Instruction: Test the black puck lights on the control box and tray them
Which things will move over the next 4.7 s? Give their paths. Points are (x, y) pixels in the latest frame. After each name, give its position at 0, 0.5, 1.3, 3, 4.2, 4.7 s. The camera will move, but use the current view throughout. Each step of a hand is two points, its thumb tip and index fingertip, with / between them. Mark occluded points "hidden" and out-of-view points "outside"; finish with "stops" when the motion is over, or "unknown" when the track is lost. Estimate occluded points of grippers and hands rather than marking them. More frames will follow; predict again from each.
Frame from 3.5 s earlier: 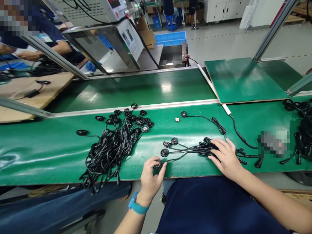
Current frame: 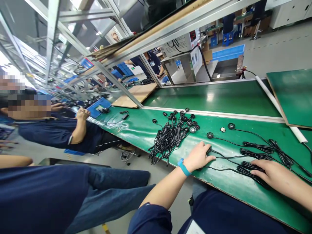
black puck light with bundled cable: (251, 166) (252, 168) (248, 167) (245, 165) stops
black puck light with bundled cable: (251, 174) (251, 174) (251, 174) (251, 174) (246, 174) (257, 177)
left hand: (216, 160)/(212, 148) (210, 154)/(209, 148) (206, 156)/(201, 150) (210, 165)/(212, 157) (267, 191)/(276, 187) outside
right hand: (251, 168)/(248, 164) (250, 165)/(251, 170) (246, 164)/(254, 174) (289, 177)/(290, 179) outside outside

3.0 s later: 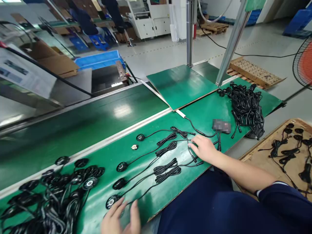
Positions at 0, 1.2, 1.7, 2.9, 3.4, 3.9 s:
black puck light with bundled cable: (168, 175) (167, 172) (177, 162) (180, 159) stops
left hand: (134, 204)/(129, 195) (185, 166)/(186, 159) (204, 151)/(204, 150) (210, 148)/(207, 149) (138, 143)/(139, 143) (130, 148)/(131, 150)
right hand: (189, 145)/(191, 144) (215, 142)/(212, 140) (212, 145)/(210, 144) unknown

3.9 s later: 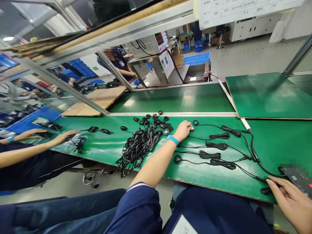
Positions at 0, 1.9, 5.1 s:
small silver metal block: (191, 127) (178, 159) (169, 151)
left hand: (191, 127)/(191, 129) (181, 162)/(177, 154) (168, 150)/(168, 151)
right hand: (270, 184)/(270, 178) (298, 204)/(306, 198) (297, 201)/(307, 192)

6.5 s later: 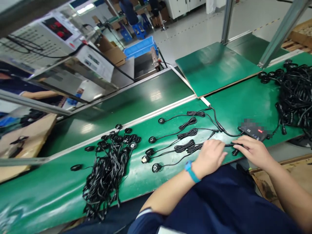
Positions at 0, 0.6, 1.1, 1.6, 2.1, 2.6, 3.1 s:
black puck light with bundled cable: (184, 146) (184, 146) (194, 144) (194, 143) (195, 143) (194, 143) hidden
left hand: (225, 154)/(224, 148) (215, 138)/(215, 133) (226, 142)/(228, 142) (231, 144)/(231, 145) (233, 144)/(233, 144) unknown
right hand: (236, 146)/(232, 143) (237, 141)/(232, 141) (237, 142)/(232, 140) (236, 144)/(229, 142) (234, 142)/(230, 142) (260, 147)/(262, 141) (254, 146)/(256, 138)

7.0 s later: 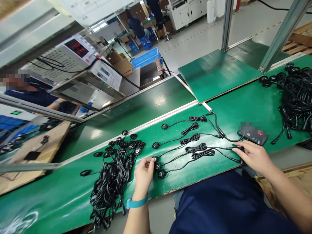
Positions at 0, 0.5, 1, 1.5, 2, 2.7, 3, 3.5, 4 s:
black puck light with bundled cable: (190, 139) (190, 139) (190, 139) (193, 142) (199, 143) (204, 141) (204, 141) (194, 141) (195, 142)
control box connector lead: (235, 149) (237, 149) (242, 147) (237, 146) (234, 146) (241, 146) (237, 146) stops
left hand: (154, 159)/(152, 162) (217, 152)/(217, 146) (224, 152)/(222, 155) (223, 141)/(223, 143) (233, 146)/(232, 147) (204, 147)/(203, 137) unknown
right hand: (235, 149)/(234, 145) (236, 148)/(234, 147) (241, 146)/(239, 148) (239, 146)/(235, 145) (239, 146)/(233, 145) (248, 149)/(245, 143) (263, 152)/(264, 145) (258, 151)/(262, 141) (257, 149)/(261, 139)

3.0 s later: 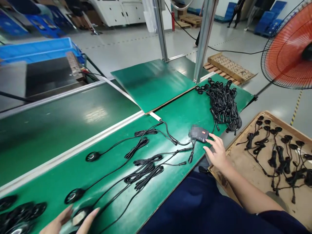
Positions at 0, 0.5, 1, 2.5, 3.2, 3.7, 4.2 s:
black puck light with bundled cable: (148, 161) (138, 165) (142, 163) (151, 159) stops
small silver metal block: (79, 218) (76, 220) (77, 220) (49, 217) (72, 194) (71, 196) (79, 188)

